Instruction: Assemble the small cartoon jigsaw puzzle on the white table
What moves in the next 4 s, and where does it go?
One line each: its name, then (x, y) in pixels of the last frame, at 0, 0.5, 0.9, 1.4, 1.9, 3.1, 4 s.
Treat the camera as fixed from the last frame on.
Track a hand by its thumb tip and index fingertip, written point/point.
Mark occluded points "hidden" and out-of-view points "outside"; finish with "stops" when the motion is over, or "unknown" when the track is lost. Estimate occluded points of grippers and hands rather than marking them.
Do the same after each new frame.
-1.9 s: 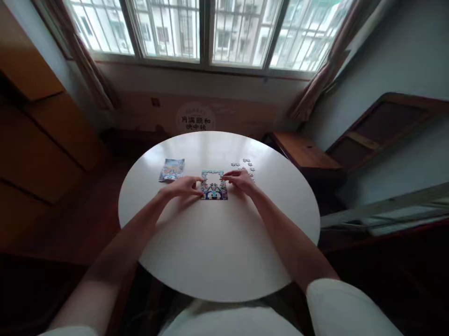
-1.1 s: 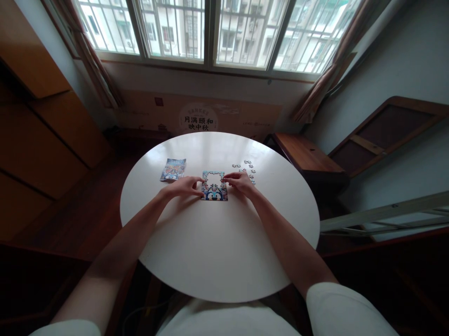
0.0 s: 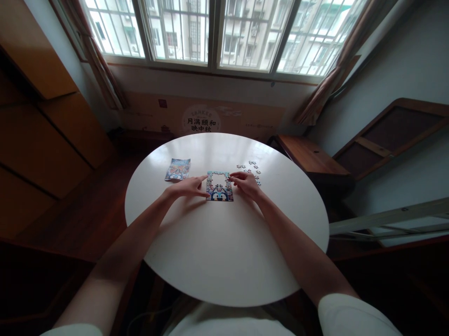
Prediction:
small jigsaw piece: (229, 178) (214, 176) (218, 178) (219, 178) (214, 179) (212, 184) (212, 185)
left hand: (210, 197)/(210, 177) (209, 198)/(210, 181) (216, 184)/(213, 173) (208, 181)/(210, 176) (215, 182)/(213, 180) (213, 193)/(211, 181) (212, 191)/(211, 182)
right hand: (228, 178)/(228, 177) (214, 175)/(213, 175) (218, 175)/(217, 175) (220, 176)/(217, 175) (215, 178)/(212, 178) (214, 184)/(211, 184) (215, 184)/(213, 184)

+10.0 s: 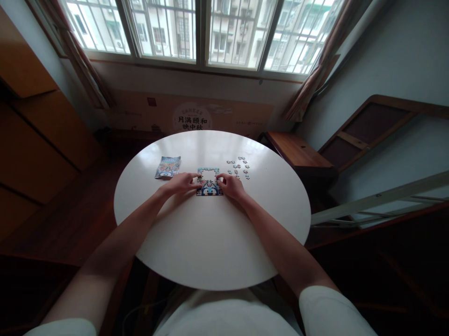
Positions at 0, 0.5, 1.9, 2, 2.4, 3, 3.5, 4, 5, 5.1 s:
right hand: (219, 181)/(216, 178) (219, 181)/(216, 179) (235, 169)/(231, 166) (244, 166)/(240, 164) (253, 167)/(249, 165) (256, 169)/(251, 167) (253, 171)/(249, 169) (252, 171)/(248, 170) (243, 161)/(243, 161) (237, 159)/(238, 158)

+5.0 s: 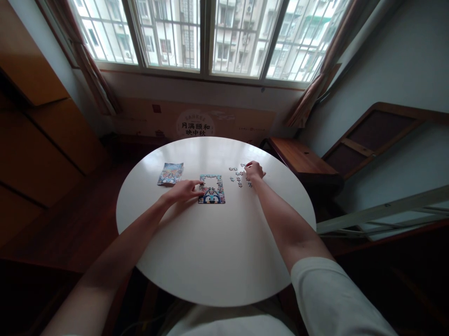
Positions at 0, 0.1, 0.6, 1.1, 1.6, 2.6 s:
small jigsaw piece: (246, 167) (241, 165) (224, 178) (222, 182) (219, 185) (219, 186)
right hand: (245, 168)/(245, 168) (240, 166)/(241, 165) (220, 180)/(221, 178) (220, 183)/(220, 181) (219, 185)/(217, 184) (221, 187)/(216, 186)

